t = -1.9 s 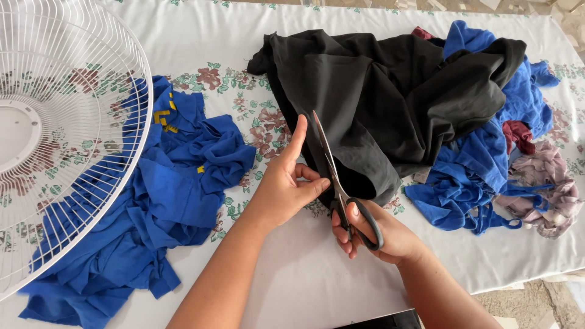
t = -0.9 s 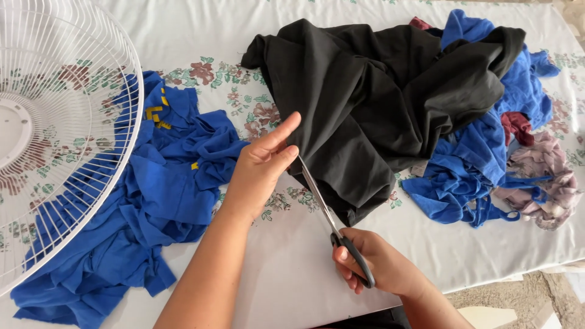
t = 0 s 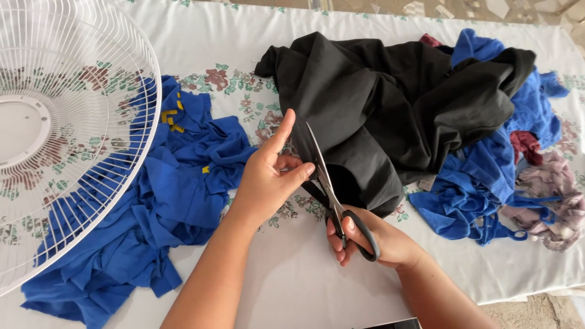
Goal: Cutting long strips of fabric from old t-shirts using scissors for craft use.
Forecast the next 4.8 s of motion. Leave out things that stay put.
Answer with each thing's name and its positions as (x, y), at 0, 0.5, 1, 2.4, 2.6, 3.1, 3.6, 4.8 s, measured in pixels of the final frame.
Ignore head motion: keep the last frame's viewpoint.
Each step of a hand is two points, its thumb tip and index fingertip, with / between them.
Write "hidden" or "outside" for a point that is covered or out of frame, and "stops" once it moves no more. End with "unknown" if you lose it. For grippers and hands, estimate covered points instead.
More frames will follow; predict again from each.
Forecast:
black-handled scissors: (334, 202) (334, 201) (334, 202) (327, 209) (326, 211) (331, 211) (336, 204) (339, 198)
left hand: (307, 168)/(286, 111) (311, 175)/(298, 114) (314, 177)/(296, 112) (278, 135)/(293, 114) (278, 139)/(276, 110) (295, 166)/(283, 112) (315, 181)/(299, 116) (325, 199)/(305, 115)
right hand: (344, 216)/(333, 234) (346, 222)/(332, 237) (340, 223)/(339, 243) (333, 231)/(341, 245) (330, 232)/(340, 246) (339, 233)/(336, 246) (350, 224)/(331, 238) (345, 218)/(342, 238)

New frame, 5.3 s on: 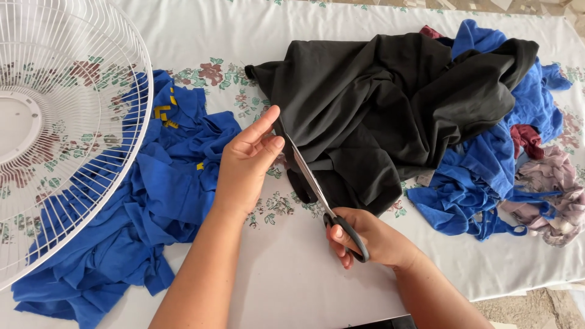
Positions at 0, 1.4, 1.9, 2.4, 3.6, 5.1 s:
black-handled scissors: (326, 207) (336, 199) (332, 200) (334, 200) (330, 205) (379, 199)
left hand: (282, 146)/(275, 112) (314, 181)/(275, 113) (310, 181)/(301, 116) (308, 186)/(290, 113) (305, 180)/(275, 103) (282, 147)/(271, 132)
right hand: (330, 229)/(334, 242) (352, 213)/(332, 233) (345, 214)/(329, 234) (345, 214)/(332, 233) (344, 224)/(330, 240) (387, 229)/(373, 224)

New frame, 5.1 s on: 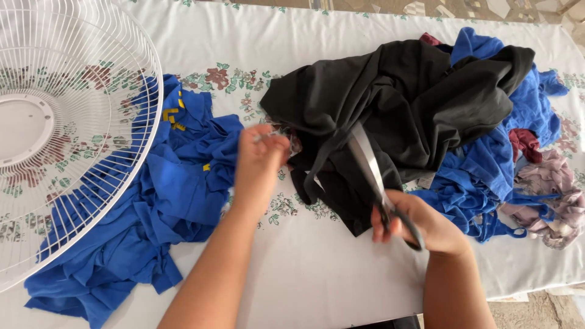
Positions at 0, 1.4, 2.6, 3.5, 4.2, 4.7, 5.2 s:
black-handled scissors: (381, 196) (353, 284) (360, 227) (338, 203) (338, 206) (338, 204) (330, 209)
left hand: (286, 144)/(276, 130) (317, 173)/(322, 172) (290, 162)/(280, 109) (297, 169)/(286, 112) (301, 179)/(283, 108) (310, 191)/(289, 108) (294, 152)/(281, 111)
right hand: (388, 225)/(374, 221) (384, 317)/(374, 292) (390, 252)/(361, 263) (357, 224)/(341, 236) (351, 227)/(343, 241) (351, 224)/(344, 239) (328, 228)/(341, 240)

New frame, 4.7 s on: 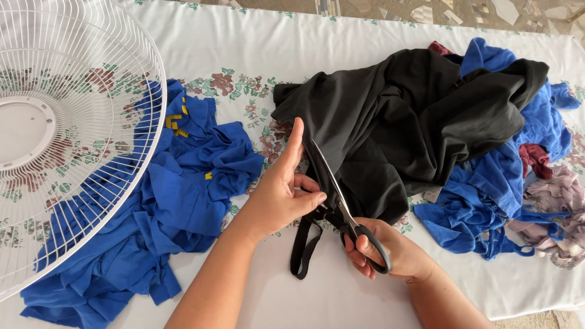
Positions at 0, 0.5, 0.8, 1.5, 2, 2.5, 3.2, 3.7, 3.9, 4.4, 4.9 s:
left hand: (319, 203)/(299, 119) (303, 162)/(290, 120) (305, 172)/(304, 127) (319, 191)/(305, 121) (298, 157)/(295, 126) (298, 162)/(296, 124) (328, 192)/(318, 130) (323, 197)/(303, 119) (325, 208)/(303, 121) (321, 178)/(304, 123) (317, 182)/(306, 118)
right hand: (360, 238)/(353, 252) (336, 240)/(348, 252) (353, 239)/(347, 252) (357, 242)/(353, 255) (339, 246)/(350, 255) (343, 244)/(351, 255) (368, 239)/(346, 248) (362, 244)/(353, 256) (366, 238)/(348, 250) (353, 240)/(350, 253) (359, 240)/(344, 250)

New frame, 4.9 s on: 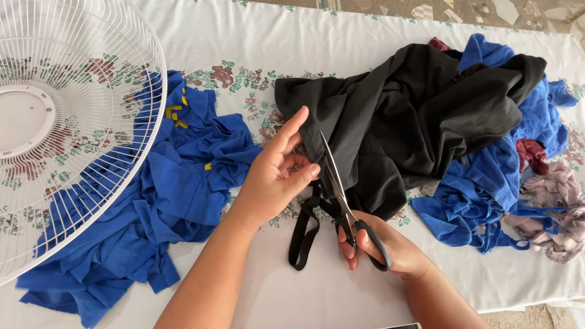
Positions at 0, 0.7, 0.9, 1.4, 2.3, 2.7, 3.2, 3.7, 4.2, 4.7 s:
left hand: (316, 175)/(306, 111) (320, 185)/(295, 108) (325, 191)/(304, 111) (318, 161)/(311, 121) (323, 173)/(298, 117) (326, 186)/(330, 137) (319, 176)/(304, 119) (327, 188)/(312, 121) (331, 192)/(310, 120) (339, 202)/(325, 128)
right hand: (358, 233)/(342, 243) (361, 230)/(344, 247) (362, 228)/(344, 244) (346, 235)/(347, 251) (361, 223)/(341, 241) (359, 220)/(347, 237) (362, 231)/(346, 246) (362, 231)/(350, 245) (363, 225)/(342, 242) (364, 223)/(347, 237)

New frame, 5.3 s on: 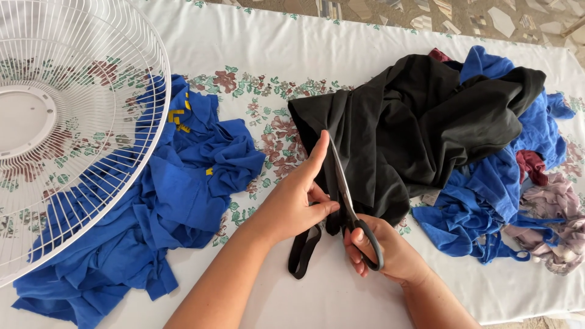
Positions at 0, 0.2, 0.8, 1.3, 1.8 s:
black-handled scissors: (349, 207) (342, 218) (389, 183) (407, 44) (409, 198)
black t-shirt: (410, 127) (412, 130) (401, 136) (369, 114) (395, 149)
left hand: (330, 210)/(323, 130) (313, 161)/(309, 123) (261, 143)/(261, 118) (253, 54)/(253, 3) (303, 143)/(314, 103)
right hand: (351, 230)/(351, 248) (340, 238)/(349, 253) (366, 221)/(385, 210) (383, 47)/(391, 42) (411, 229)/(423, 221)

